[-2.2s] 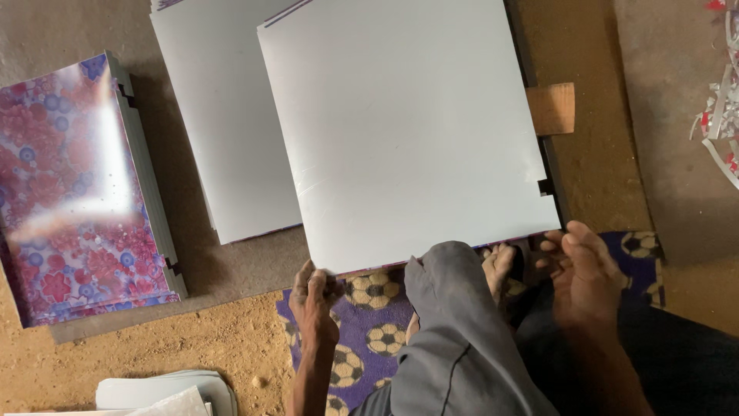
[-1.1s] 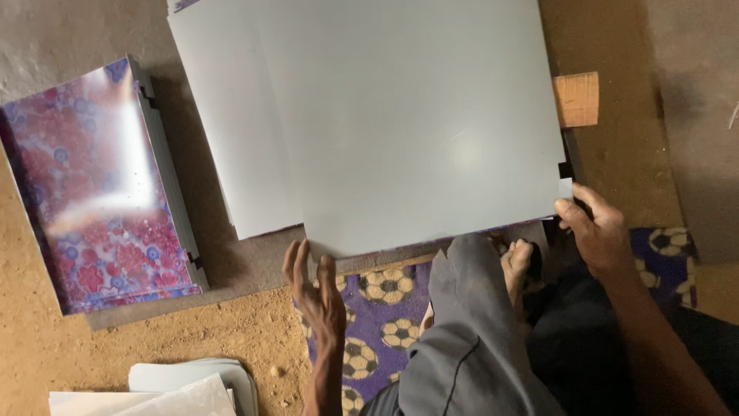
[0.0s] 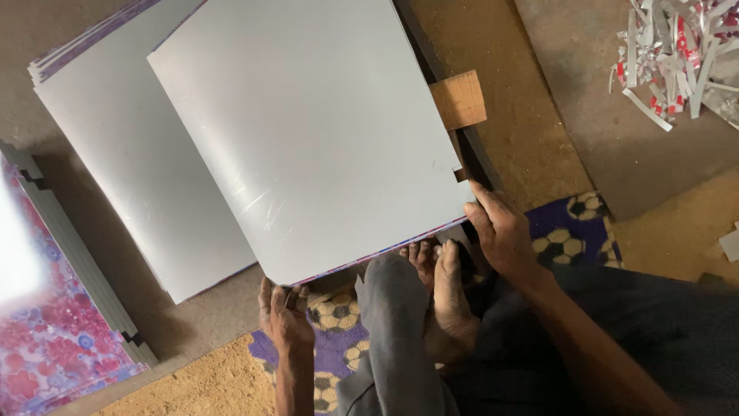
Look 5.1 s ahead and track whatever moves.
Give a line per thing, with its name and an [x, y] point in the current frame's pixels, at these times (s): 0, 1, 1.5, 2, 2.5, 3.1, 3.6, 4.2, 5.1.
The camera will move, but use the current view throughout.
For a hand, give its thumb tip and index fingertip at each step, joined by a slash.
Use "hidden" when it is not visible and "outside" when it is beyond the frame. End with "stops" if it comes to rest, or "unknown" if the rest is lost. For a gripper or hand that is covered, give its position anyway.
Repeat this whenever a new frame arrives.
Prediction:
notched grey metal sheet: [318, 127] [316, 136] [322, 139] [310, 156] [309, 159] [306, 160] [299, 163] [298, 175] [298, 179]
wooden mallet: [460, 104] [460, 104] [460, 104] [460, 104] [460, 104] [460, 104] [474, 116] [651, 304] outside
left hand: [277, 288]/[266, 276] [291, 296]/[269, 285] [292, 303]/[273, 292] [287, 316]/[270, 308] [345, 270]/[323, 244] [422, 207]/[442, 167] stops
right hand: [471, 205]/[473, 182] [471, 225]/[469, 177] [479, 209]/[479, 198] [468, 221]/[464, 212] [469, 227]/[465, 217] [474, 232]/[472, 223] [492, 203]/[499, 199] [564, 314]/[561, 306] [677, 327]/[621, 314]

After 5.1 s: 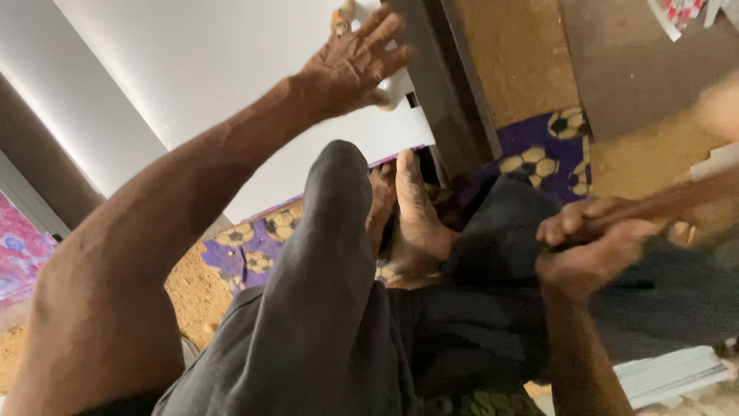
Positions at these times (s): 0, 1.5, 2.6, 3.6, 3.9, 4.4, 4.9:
notched grey metal sheet: [237, 58] [239, 67] [245, 64] [241, 20] [247, 31] stops
wooden mallet: [699, 185] [703, 217] [506, 102] outside outside outside outside
left hand: [388, 105]/[410, 51] [395, 104]/[415, 49] [407, 114]/[418, 55] outside outside outside outside
right hand: [618, 232]/[569, 221] [621, 222]/[581, 215] [540, 193]/[522, 214] [501, 55]/[491, 77] outside outside outside

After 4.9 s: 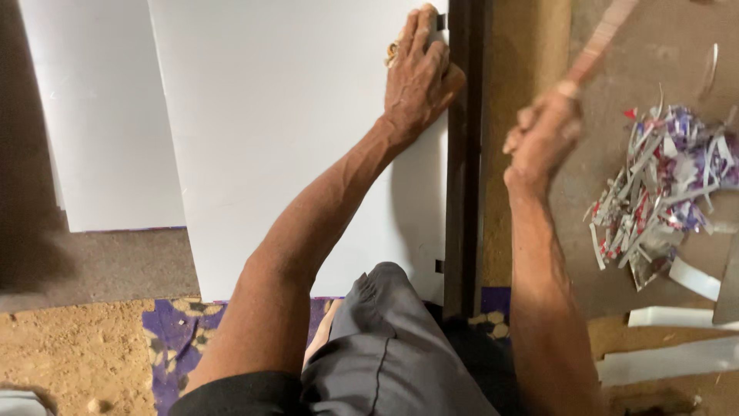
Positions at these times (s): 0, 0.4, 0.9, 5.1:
notched grey metal sheet: [303, 139] [309, 143] [307, 143] [313, 154]
wooden mallet: [606, 32] [675, 42] outside [565, 117]
left hand: [452, 68]/[441, 57] [454, 71]/[442, 59] [453, 67]/[438, 63] [437, 79]/[431, 81]
right hand: [573, 101]/[539, 112] [583, 110]/[539, 119] [512, 90]/[491, 110] [573, 210]/[532, 214]

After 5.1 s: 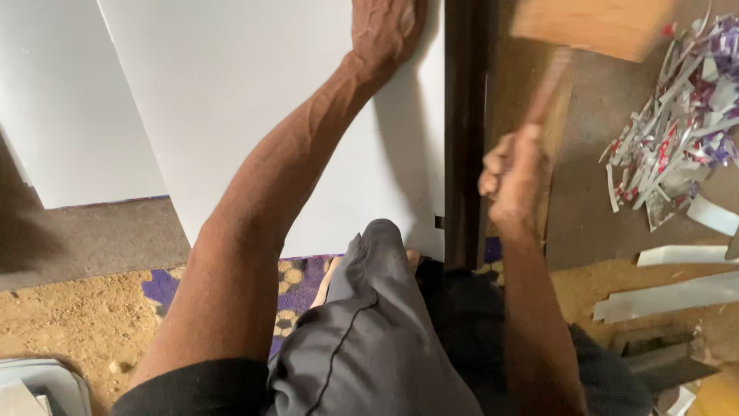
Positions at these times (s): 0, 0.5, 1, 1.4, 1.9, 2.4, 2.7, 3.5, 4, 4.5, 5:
notched grey metal sheet: [289, 98] [287, 96] [286, 94] [292, 96] [287, 87] [290, 101] [288, 110] [293, 131] [280, 139] [279, 135] [280, 141]
wooden mallet: [583, 25] [672, 69] outside [476, 125] [476, 125] [476, 125] [476, 125] [503, 275] [488, 276] [602, 340] [593, 409]
right hand: [587, 143]/[538, 152] [581, 108]/[528, 118] [500, 98]/[477, 127] [450, 233]/[458, 221] [438, 230]/[435, 231] [435, 237]/[432, 237] [446, 214]/[459, 201] [486, 344]/[471, 345] [483, 349]/[479, 338] [512, 377]/[497, 351] [489, 380]/[492, 370]

